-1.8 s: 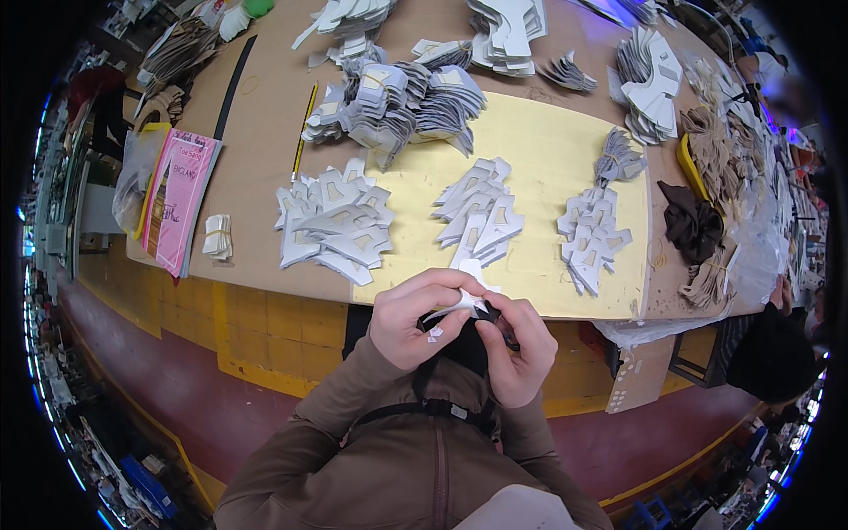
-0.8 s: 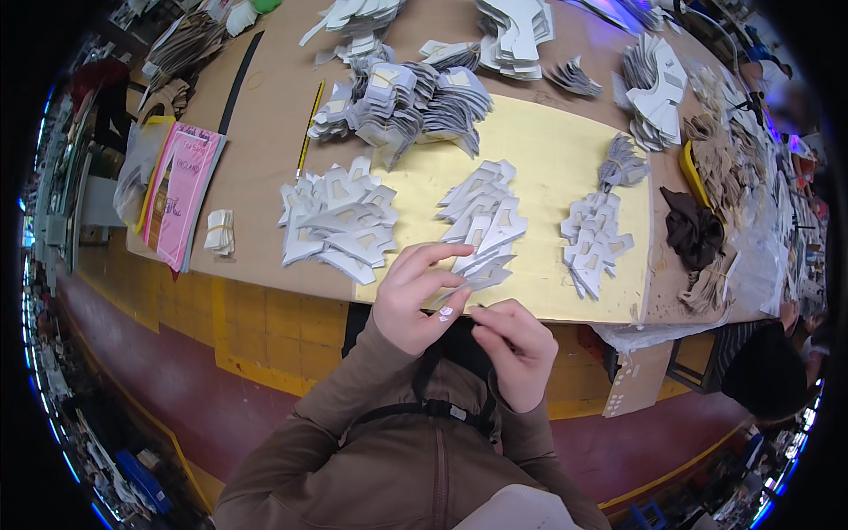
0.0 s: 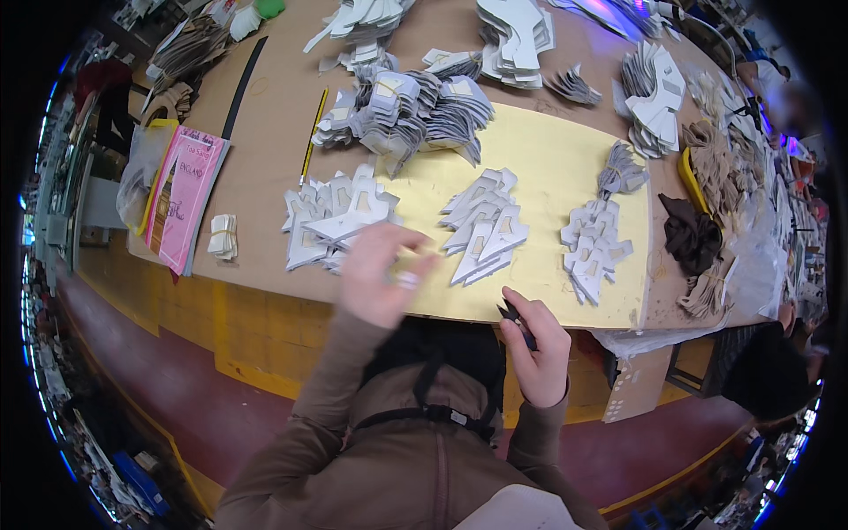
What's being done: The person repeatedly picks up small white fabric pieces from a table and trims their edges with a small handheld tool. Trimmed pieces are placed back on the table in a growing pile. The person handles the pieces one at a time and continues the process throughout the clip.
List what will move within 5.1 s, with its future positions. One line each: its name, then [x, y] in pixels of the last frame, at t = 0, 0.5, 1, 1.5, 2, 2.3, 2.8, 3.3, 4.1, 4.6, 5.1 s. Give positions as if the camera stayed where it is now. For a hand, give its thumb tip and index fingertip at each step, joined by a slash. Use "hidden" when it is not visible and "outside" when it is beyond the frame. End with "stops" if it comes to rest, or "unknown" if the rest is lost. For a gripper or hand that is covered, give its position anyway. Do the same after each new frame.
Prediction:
black thread snips: [518, 325] [519, 329] [495, 329] [492, 326] [491, 327] [494, 327] [499, 326] [495, 329] [493, 333] [477, 327] [507, 341]
white fabric piece with cutouts: hidden [456, 241] [467, 299] [471, 299] [474, 290] [474, 290] [474, 297] [470, 301] [480, 274] [404, 249] [353, 204]
left hand: [426, 266]/[412, 233] [446, 269]/[437, 259] [462, 321]/[454, 309] [458, 313]/[458, 308] [457, 319]/[463, 312] [455, 318]/[465, 309] [465, 314]/[458, 305] [467, 316]/[455, 305] [467, 299]/[460, 285] [388, 259]/[385, 247] [500, 257]/[493, 233]
right hand: [505, 323]/[508, 292] [503, 327]/[508, 295] [476, 332]/[475, 295] [477, 329]/[483, 293] [480, 332]/[484, 301] [484, 331]/[480, 308] [485, 329]/[492, 300] [480, 326]/[487, 299] [478, 339]/[478, 312] [480, 338]/[473, 299] [493, 348]/[493, 316]

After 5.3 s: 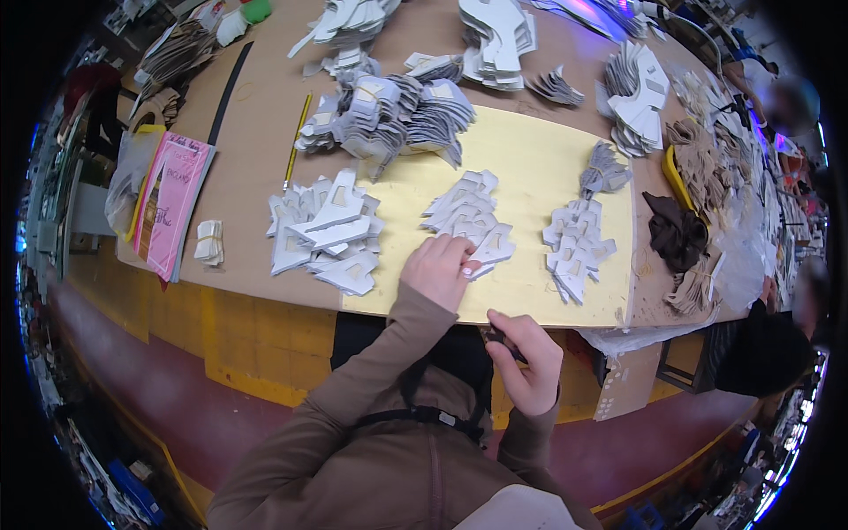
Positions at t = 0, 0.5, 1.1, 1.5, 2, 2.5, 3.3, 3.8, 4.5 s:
black thread snips: [502, 341] [515, 321] [479, 325] [506, 326] [539, 325] [494, 326] [487, 330] [486, 318] [482, 334]
white fabric piece with cutouts: [490, 248] [478, 310] [466, 306] [465, 312] [494, 327] [463, 304] [462, 310] [463, 306] [466, 286]
left hand: [472, 266]/[468, 251] [457, 313]/[465, 296] [446, 317]/[451, 302] [445, 324]/[452, 308] [467, 339]/[466, 328] [454, 313]/[447, 303] [455, 322]/[449, 309] [451, 320]/[446, 307] [449, 305]/[444, 295]
right hand: [487, 345]/[490, 312] [493, 319]/[504, 283] [473, 330]/[474, 301] [478, 337]/[469, 315] [501, 323]/[525, 291] [482, 327]/[490, 288] [474, 329]/[480, 295] [473, 329]/[468, 307] [461, 326]/[463, 296]

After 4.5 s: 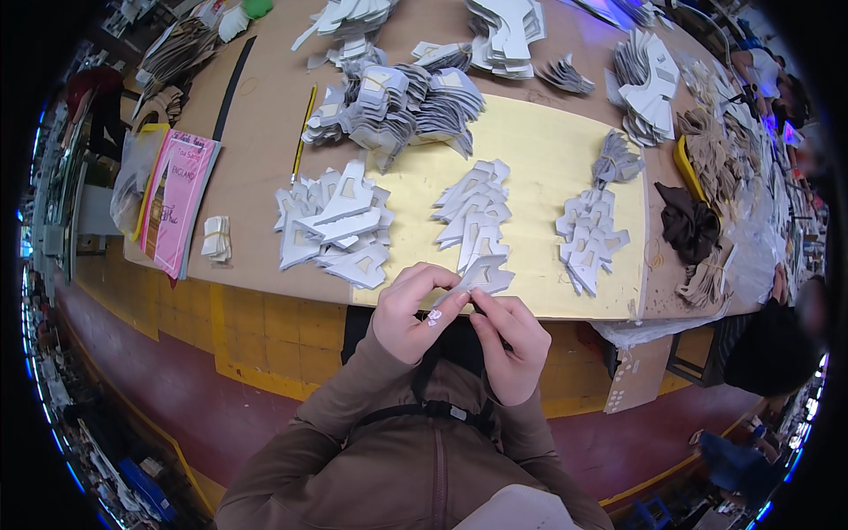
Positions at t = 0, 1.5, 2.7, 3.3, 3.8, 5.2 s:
black thread snips: [496, 327] [464, 331] [491, 307] [495, 311] [498, 314] [502, 323]
white fabric piece with cutouts: [480, 278] [346, 202] stops
white fabric piece with cutouts: [488, 244] [488, 244] [490, 277] [489, 281] [478, 298] [472, 291]
left hand: [462, 298]/[456, 288] [348, 220]/[338, 209] [471, 308]/[465, 301] [472, 304]/[464, 297] [471, 315]/[463, 306] [462, 308]/[456, 301]
right hand: [474, 319]/[476, 288] [469, 342]/[458, 310] [485, 313]/[491, 279] [495, 314]/[497, 288] [489, 313]/[489, 276] [485, 321]/[485, 291]

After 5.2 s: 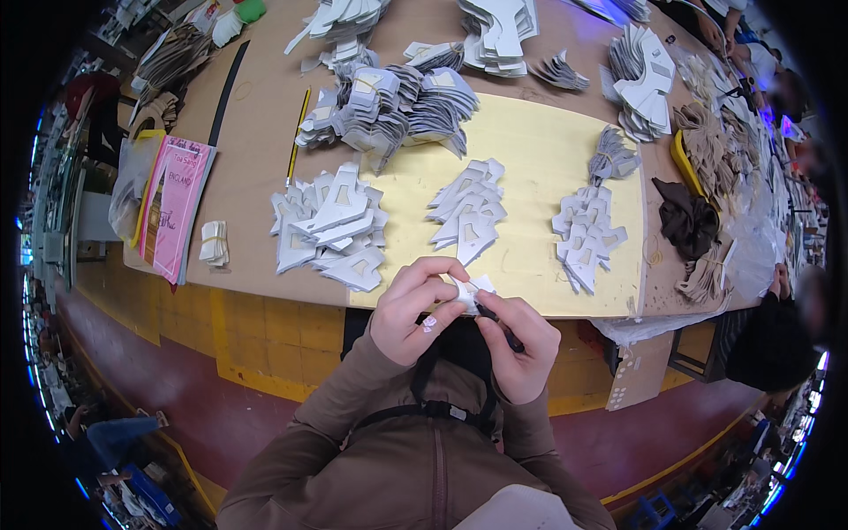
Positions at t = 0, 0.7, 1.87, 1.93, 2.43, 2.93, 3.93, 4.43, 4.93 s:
white fabric piece with cutouts: [468, 291] [470, 294] [474, 275] [474, 275] [443, 260] [341, 205] stops
white fabric piece with cutouts: [473, 235] [473, 235] [473, 235] [473, 235] [473, 235] [473, 235] [465, 279] [462, 296] [470, 283]
left hand: [458, 309]/[452, 301] [459, 312]/[452, 307] [456, 300]/[452, 288] [456, 297]/[452, 287] [423, 271]/[420, 258] [459, 262]/[446, 239] [448, 299]/[449, 291] [453, 306]/[452, 295] [455, 306]/[452, 296]
right hand: [482, 321]/[481, 291] [481, 324]/[477, 300] [497, 322]/[488, 295] [499, 324]/[492, 294] [464, 332]/[443, 302] [488, 322]/[487, 293] [477, 323]/[477, 285] [475, 319]/[479, 285] [476, 321]/[477, 294]

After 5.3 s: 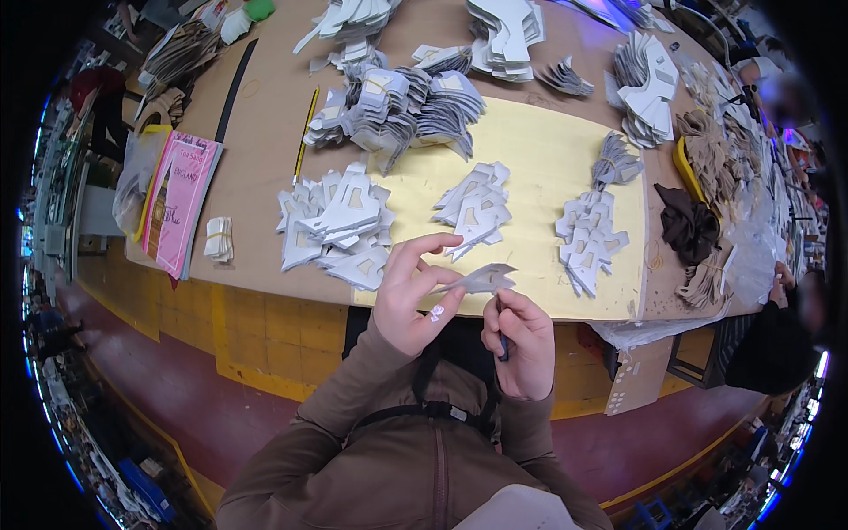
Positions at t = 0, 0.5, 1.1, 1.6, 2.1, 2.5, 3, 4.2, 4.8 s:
black thread snips: [504, 331] [504, 329] [505, 326] [510, 319] [512, 319] [514, 319] [516, 319] [502, 316] [497, 317]
white fabric piece with cutouts: [480, 280] [453, 288] [357, 217] stops
white fabric piece with cutouts: [470, 224] [470, 224] [470, 224] [479, 266] [486, 288] [489, 291] [488, 295] [475, 299] [476, 288]
left hand: [459, 295]/[457, 282] [427, 284]/[430, 273] [444, 255]/[439, 226] [466, 272]/[459, 262] [467, 299]/[468, 293] [473, 304]/[473, 300] [472, 306]/[468, 299] [468, 308]/[456, 297] [468, 305]/[457, 297]
right hand: [500, 315]/[491, 290] [453, 330]/[433, 302] [490, 325]/[490, 293] [494, 318]/[499, 286] [492, 311]/[493, 289] [491, 316]/[492, 293] [502, 314]/[504, 286] [485, 316]/[492, 290] [484, 318]/[484, 293]

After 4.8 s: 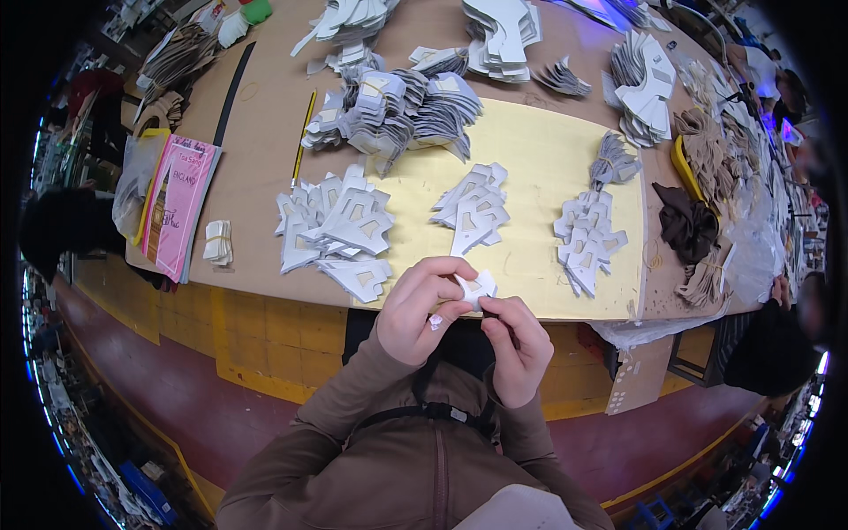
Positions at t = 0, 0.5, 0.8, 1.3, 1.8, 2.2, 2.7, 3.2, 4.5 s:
white fabric piece with cutouts: [474, 289] [478, 270] [481, 280] [476, 295] [474, 299] [472, 298] [473, 299] [474, 299] [470, 287]
left hand: [467, 306]/[455, 299] [458, 291]/[450, 285] [462, 289]/[456, 279] [459, 300]/[461, 292] [468, 318]/[470, 296] [465, 319]/[471, 294] [467, 320]/[472, 292] [464, 319]/[467, 289] [457, 301]/[465, 277]
right hand: [483, 319]/[482, 294] [484, 327]/[484, 303] [467, 327]/[453, 302] [489, 320]/[489, 291] [484, 324]/[488, 292] [480, 324]/[484, 294] [479, 324]/[483, 294] [477, 326]/[470, 302] [487, 329]/[478, 300]

